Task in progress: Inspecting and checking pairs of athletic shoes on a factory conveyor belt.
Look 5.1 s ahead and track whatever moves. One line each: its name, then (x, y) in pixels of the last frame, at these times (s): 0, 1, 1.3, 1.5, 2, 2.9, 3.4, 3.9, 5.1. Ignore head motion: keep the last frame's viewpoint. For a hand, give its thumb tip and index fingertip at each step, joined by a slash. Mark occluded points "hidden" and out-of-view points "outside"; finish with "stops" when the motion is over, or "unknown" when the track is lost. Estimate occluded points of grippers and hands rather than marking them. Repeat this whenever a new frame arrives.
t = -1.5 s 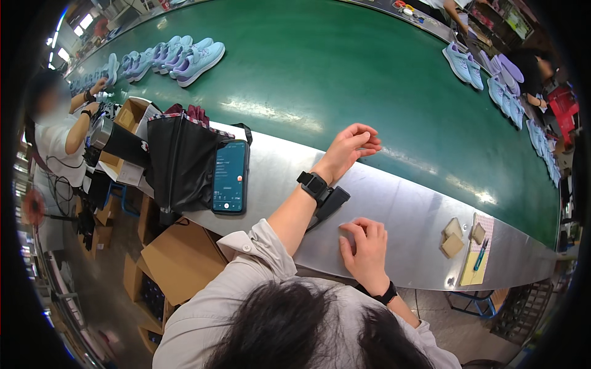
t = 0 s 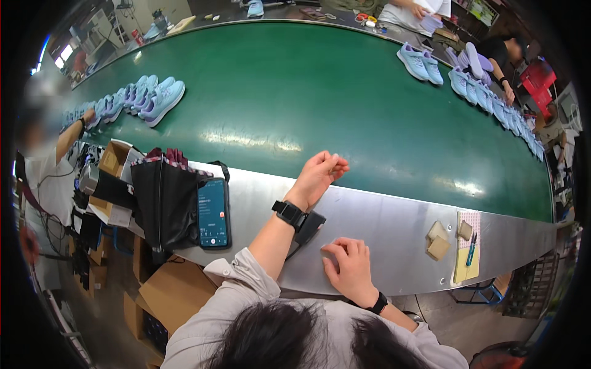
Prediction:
left hand: (337, 154)/(330, 164) (341, 151)/(338, 160) (342, 154)/(335, 164) (342, 155)/(331, 165) (343, 158)/(331, 160) (348, 163)/(338, 163) (345, 160)/(336, 162) (344, 159)/(337, 162) (352, 163)/(344, 167)

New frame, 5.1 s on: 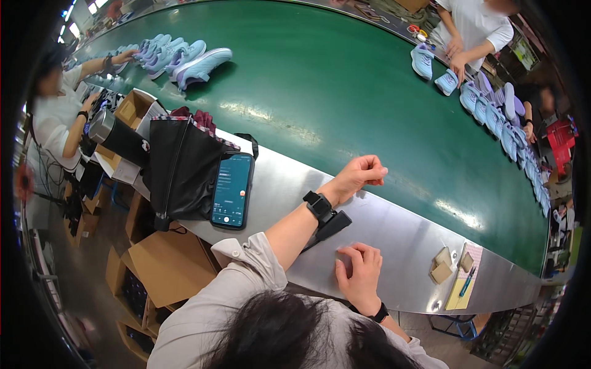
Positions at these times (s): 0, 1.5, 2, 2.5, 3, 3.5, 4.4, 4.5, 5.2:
left hand: (385, 170)/(376, 172) (381, 176)/(367, 175) (381, 175)/(368, 176) (379, 161)/(381, 177) (372, 150)/(388, 160) (366, 153)/(380, 159) (386, 189)/(390, 189) (385, 187)/(390, 187) (381, 169)/(382, 170)
right hand: (341, 262)/(343, 251) (340, 262)/(342, 252) (339, 264)/(343, 252) (336, 265)/(342, 252) (338, 267)/(344, 252) (413, 90)/(421, 87) (428, 88)/(436, 91) (432, 95)/(438, 97) (395, 165)/(394, 161)

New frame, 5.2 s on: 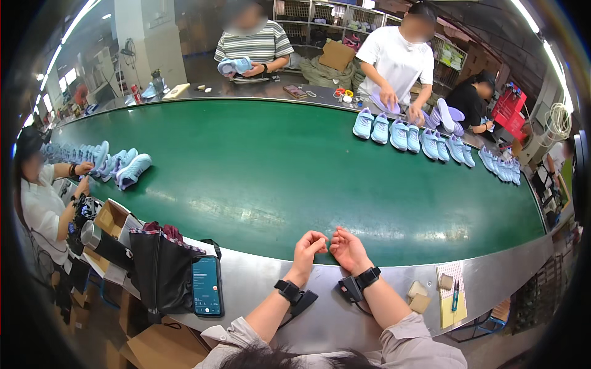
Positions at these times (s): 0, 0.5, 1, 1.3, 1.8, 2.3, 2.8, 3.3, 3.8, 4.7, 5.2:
light blue and purple sneaker: (363, 125) (363, 125) (363, 125) (363, 125) (363, 125) (341, 130) (312, 157) (308, 192) (308, 195) (318, 183) (318, 181)
light blue and purple sneaker: (380, 129) (380, 129) (380, 129) (380, 129) (380, 129) (360, 128) (344, 183) (342, 205) (336, 202) (348, 190) (352, 187)
left hand: (324, 239)/(326, 239) (317, 210)/(316, 211) (330, 220)/(330, 223) (335, 216)/(334, 222) (346, 224)/(345, 229) (346, 226)/(344, 231) (288, 211)/(280, 208) (316, 212)/(302, 200) (301, 218)/(294, 202) (312, 217)/(304, 190) (311, 216)/(290, 186)
right hand: (340, 230)/(338, 227) (343, 229)/(333, 224) (333, 233)/(325, 230) (345, 236)/(348, 229) (362, 143)/(377, 141) (357, 149)/(368, 143) (359, 159)/(350, 148) (355, 216)/(361, 211) (346, 221)/(346, 207) (354, 220)/(362, 193) (354, 215)/(366, 192)

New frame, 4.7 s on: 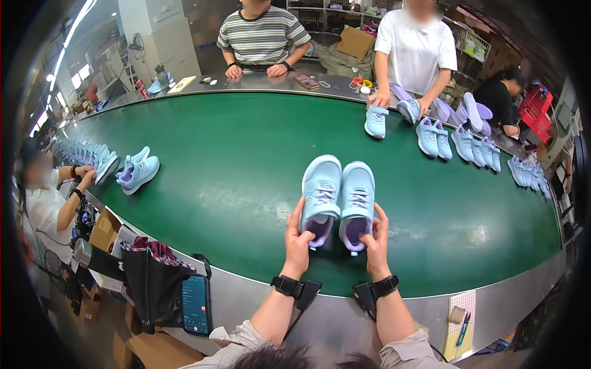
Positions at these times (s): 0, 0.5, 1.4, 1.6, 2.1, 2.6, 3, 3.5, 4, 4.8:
light blue and purple sneaker: (320, 196) (321, 193) (329, 191) (325, 199) (315, 202) (215, 173) (170, 171) stops
light blue and purple sneaker: (357, 203) (362, 198) (358, 199) (351, 211) (343, 198) (232, 172) (194, 174) stops
light blue and purple sneaker: (376, 121) (376, 121) (376, 121) (376, 121) (376, 121) (376, 121) (376, 121) (376, 121) (376, 121) (342, 148)
light blue and purple sneaker: (408, 110) (408, 110) (408, 110) (408, 110) (408, 110) (408, 110) (408, 110) (408, 110) (408, 110) (336, 129)
left hand: (313, 233)/(306, 200) (311, 232)/(288, 196) (305, 217)/(309, 198) (305, 216)/(306, 201) (278, 222)/(288, 215) (289, 217)/(296, 220) (306, 217)/(312, 222) (335, 228)/(338, 232) (347, 237)/(344, 243) (346, 233)/(344, 239)
right hand: (363, 237)/(375, 205) (363, 233)/(379, 205) (378, 221)/(372, 206) (365, 228)/(367, 215) (311, 232)/(322, 215) (214, 211)/(222, 170) (289, 199)/(284, 199) (342, 167)/(344, 166) (351, 124)/(369, 123) (371, 160)/(371, 154)

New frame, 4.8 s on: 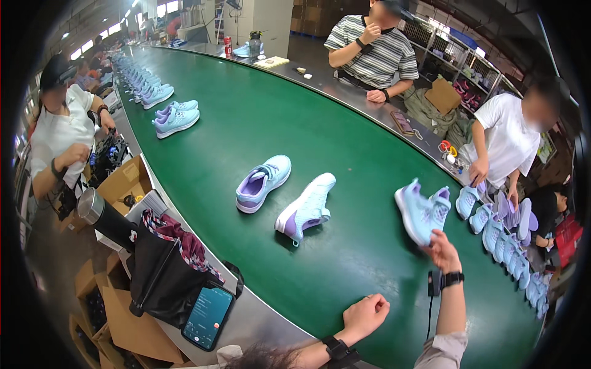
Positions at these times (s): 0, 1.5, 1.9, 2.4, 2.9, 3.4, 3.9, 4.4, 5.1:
light blue and purple sneaker: (306, 208) (306, 208) (306, 208) (306, 208) (306, 208) (306, 208) (254, 175) (248, 180) (248, 180)
light blue and purple sneaker: (414, 213) (341, 212) (439, 268) (425, 300) (406, 293) (394, 274) (394, 269) (377, 283) (380, 262)
light blue and purple sneaker: (438, 209) (338, 271) (397, 295) (410, 334) (401, 318) (377, 320) (377, 320) (377, 320) (410, 277)
left hand: (387, 303)/(381, 306) (396, 313)/(393, 314) (361, 277)/(363, 270) (348, 273)/(354, 258) (381, 294)/(385, 277) (382, 294)/(379, 282) (377, 292)/(376, 288) (361, 280)/(365, 264) (347, 271)/(358, 255)
right hand: (433, 237)/(434, 230) (401, 259)/(411, 241) (437, 306)/(452, 299) (448, 310)/(455, 293) (406, 309)/(420, 289) (247, 217)/(252, 189) (247, 200)/(247, 171) (392, 326)/(404, 320) (403, 295)/(398, 280)

